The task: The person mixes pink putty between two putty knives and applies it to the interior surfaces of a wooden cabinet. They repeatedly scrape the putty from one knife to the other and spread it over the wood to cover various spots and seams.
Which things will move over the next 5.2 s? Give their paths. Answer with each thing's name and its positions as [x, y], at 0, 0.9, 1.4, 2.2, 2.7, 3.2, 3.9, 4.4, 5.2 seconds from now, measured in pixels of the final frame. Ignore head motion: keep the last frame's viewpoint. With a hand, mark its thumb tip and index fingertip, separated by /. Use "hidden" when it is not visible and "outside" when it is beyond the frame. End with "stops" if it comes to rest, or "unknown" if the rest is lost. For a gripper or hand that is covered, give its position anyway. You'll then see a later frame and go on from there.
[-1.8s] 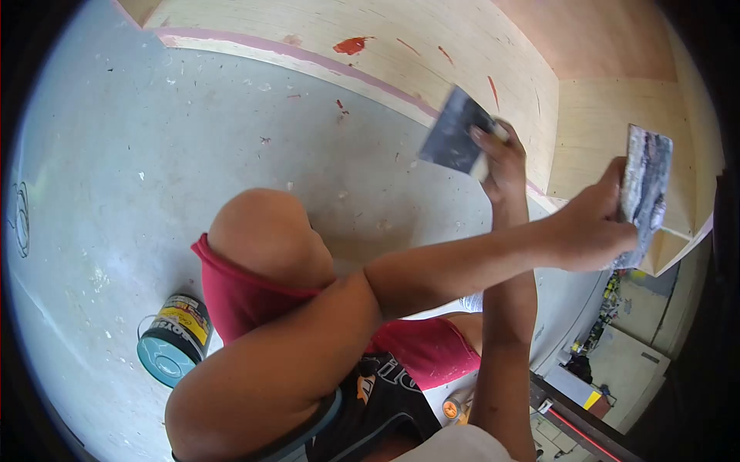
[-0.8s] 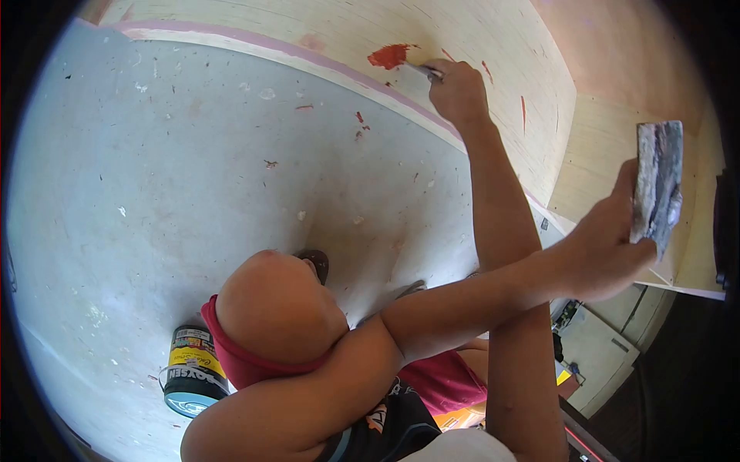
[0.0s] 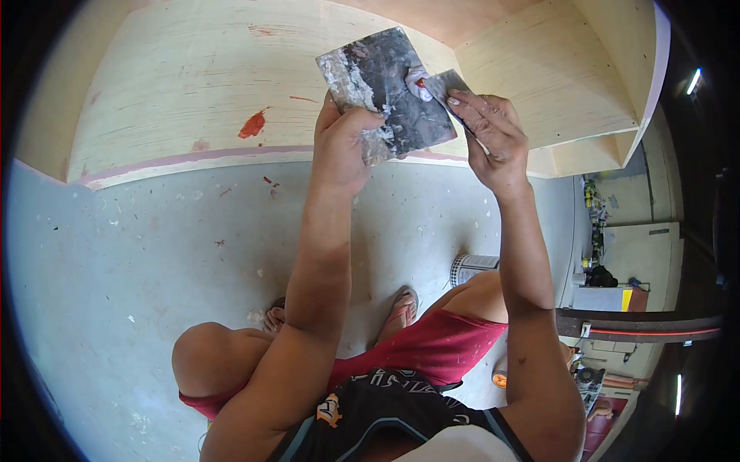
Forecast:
large putty-crusted scraper: [385, 95] [506, 163] [514, 165] [512, 169] [505, 153] [530, 178] [526, 174] [516, 187] [517, 193]
small putty knife with pale grip: [453, 97] [559, 180] [552, 179] [550, 173] [550, 212] [553, 209] [571, 186] [552, 197] [560, 198]
left hand: [376, 116]/[373, 75] [503, 166]/[501, 148] [507, 176]/[503, 147] [499, 179]/[505, 156] [497, 162]/[493, 135] [523, 193]/[521, 187] [521, 187]/[520, 157] [513, 197]/[516, 173] [513, 202]/[514, 176]
right hand: [469, 124]/[455, 104] [558, 193]/[562, 179] [550, 196]/[553, 179] [549, 200]/[549, 183] [560, 215]/[561, 201] [566, 212]/[562, 197] [572, 214]/[573, 197] [561, 220]/[552, 206] [563, 221]/[559, 207]

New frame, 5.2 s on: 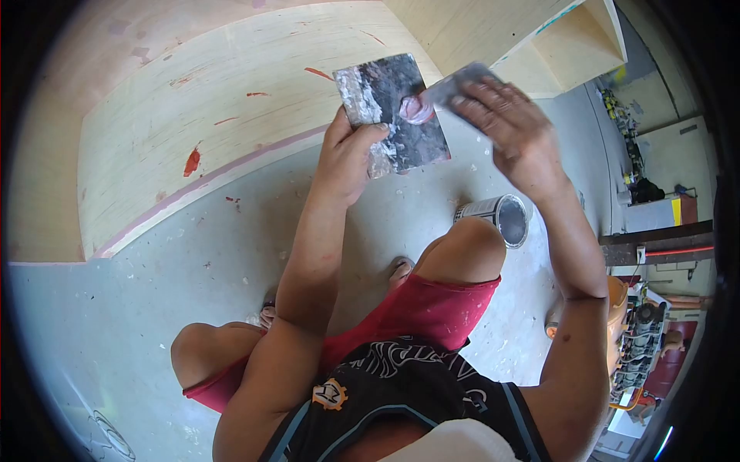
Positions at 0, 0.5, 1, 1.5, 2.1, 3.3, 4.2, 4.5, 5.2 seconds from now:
large putty-crusted scraper: [391, 113] [379, 107] [384, 92] [501, 127] [457, 71] [267, 21] [200, 25] [222, 32] [220, 37]
small putty knife with pale grip: [462, 90] [442, 109] [469, 110] [503, 147] [479, 93] [313, 26] [264, 23] [242, 17] [252, 10]
left hand: [383, 127]/[380, 95] [373, 122]/[372, 93] [377, 116]/[364, 81] [506, 133]/[499, 123] [454, 69]/[456, 70] [255, 28]/[266, 21] [194, 30]/[195, 24] [210, 41]/[218, 32] [215, 44]/[213, 37]
right hand: [491, 122]/[465, 103] [471, 140]/[444, 122] [477, 135]/[474, 109] [511, 151]/[505, 135] [485, 117]/[482, 97] [330, 29]/[313, 27] [285, 22]/[269, 20] [261, 26]/[243, 16] [271, 11]/[253, 13]

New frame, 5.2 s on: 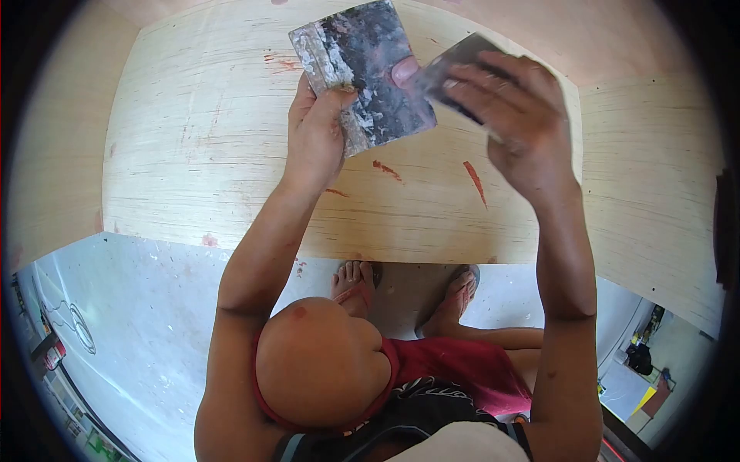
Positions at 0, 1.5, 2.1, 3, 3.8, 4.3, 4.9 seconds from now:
large putty-crusted scraper: [363, 76] [308, 44] [341, 75] [346, 73] [349, 71] [350, 65] [358, 66]
small putty knife with pale grip: [460, 74] [448, 114] [456, 28] [498, 31] [482, 34] [470, 39] [508, 18]
left hand: [345, 93]/[347, 62] [278, 49]/[292, 31] [321, 75]/[343, 70] [327, 75]/[349, 69] [334, 73]/[350, 70] [337, 66]/[350, 61] [342, 68]/[356, 65]
right hand: [492, 109]/[460, 88] [481, 137]/[459, 122] [463, 29]/[467, 32] [509, 36]/[498, 26] [488, 39]/[487, 25] [479, 38]/[481, 34] [513, 23]/[506, 14]

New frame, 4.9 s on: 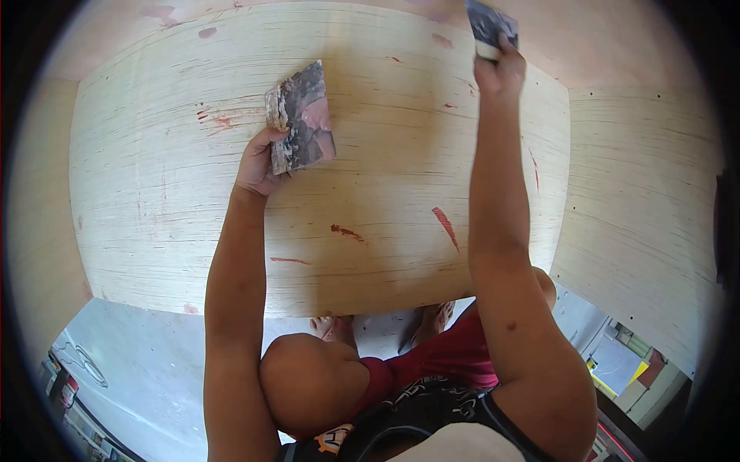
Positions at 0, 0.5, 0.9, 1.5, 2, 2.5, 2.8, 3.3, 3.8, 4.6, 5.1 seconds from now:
large putty-crusted scraper: [301, 119] [322, 126] [315, 134] [265, 150] [266, 150] [268, 149] [268, 150] [266, 150] [266, 150] [342, 193] outside
small putty knife with pale grip: [493, 28] [455, 136] [422, 170] [400, 21] [439, 40] [406, 22] outside [509, 19] [486, 22] [552, 115] [528, 63]
left hand: [280, 128]/[299, 116] [313, 142]/[326, 120] [307, 155]/[313, 129] [252, 168]/[267, 144] [255, 168]/[269, 144] [256, 169]/[271, 146] [255, 168]/[270, 146] [252, 168]/[268, 144] [251, 165]/[265, 143] [312, 230]/[333, 195] outside/[186, 417]
right hand: [499, 34]/[490, 22] [494, 156]/[462, 141] [456, 186]/[415, 190] [405, 21]/[412, 15] [440, 39]/[450, 28] [416, 21]/[421, 17] [430, 2]/outside [507, 29]/[516, 19] [479, 20]/[482, 6] [559, 116]/[560, 113] [546, 67]/[541, 59]

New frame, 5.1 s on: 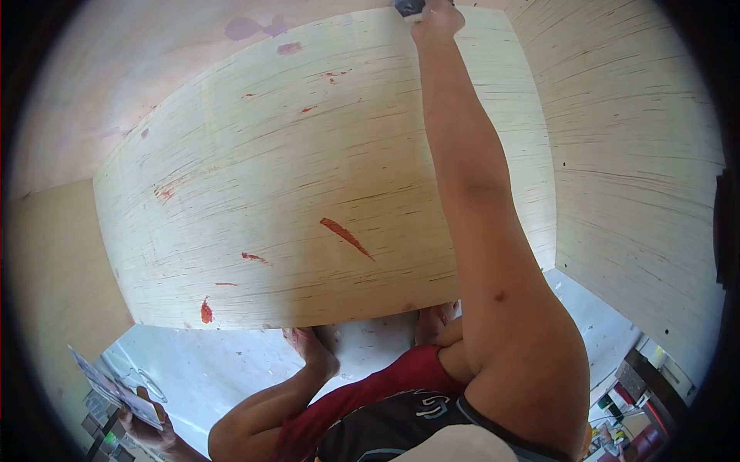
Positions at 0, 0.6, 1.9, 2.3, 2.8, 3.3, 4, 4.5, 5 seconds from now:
large putty-crusted scraper: [116, 390] [156, 393] [386, 144] [341, 153] [361, 149] [251, 164] [242, 181] stops
small putty knife with pale grip: [409, 6] [429, 3] [507, 177] [485, 127] [472, 148] [453, 24] [486, 23] [471, 22] [504, 28]
left hand: [135, 396]/[125, 366] [290, 322]/[296, 307] [385, 176]/[391, 155] [330, 171]/[339, 137] [363, 160]/[363, 140] [243, 177]/[249, 162] [234, 194]/[242, 178] stops
right hand: outside outside [534, 203]/[519, 188] [493, 152]/[484, 122] [519, 172]/[483, 160] [475, 29]/[453, 21] [489, 24]/[497, 23] [488, 18]/[484, 13] [515, 22]/[506, 14]

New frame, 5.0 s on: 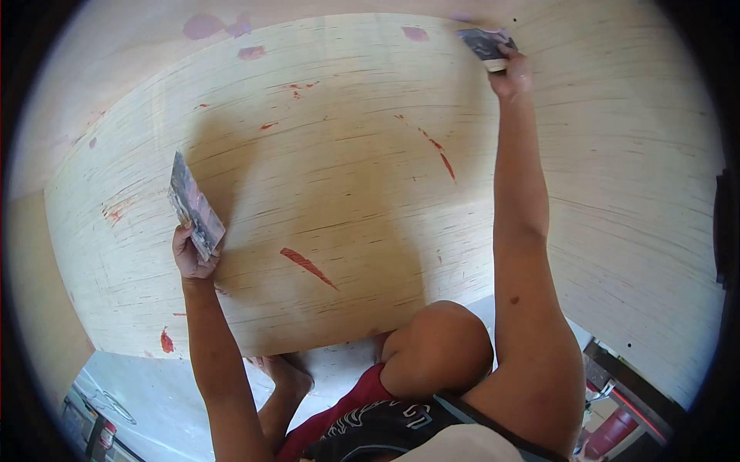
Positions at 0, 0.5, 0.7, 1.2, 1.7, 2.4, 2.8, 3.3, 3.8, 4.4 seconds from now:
large putty-crusted scraper: [195, 208] [196, 207] [195, 208] [196, 207] [198, 206] [360, 199] [299, 244] [69, 236] [167, 218] [170, 215]
small putty knife with pale grip: [488, 47] [468, 6] [504, 37] [454, 35] [422, 49] [478, 212] [589, 288] [681, 352] hidden hidden
left hand: [185, 224]/[195, 203] [185, 224]/[194, 205] [185, 224]/[194, 203] [184, 225]/[195, 204] [188, 223]/[199, 203] [344, 235]/[355, 182] [291, 290]/[284, 214] [88, 294]/[69, 219] [165, 234]/[168, 212] [166, 232]/[170, 209]
right hand: [501, 43]/[493, 34] outside [514, 34]/[508, 28] [468, 45]/[457, 26] [450, 56]/[427, 52] [497, 235]/[479, 226] [598, 297]/[596, 317] [672, 355]/[684, 380] unknown

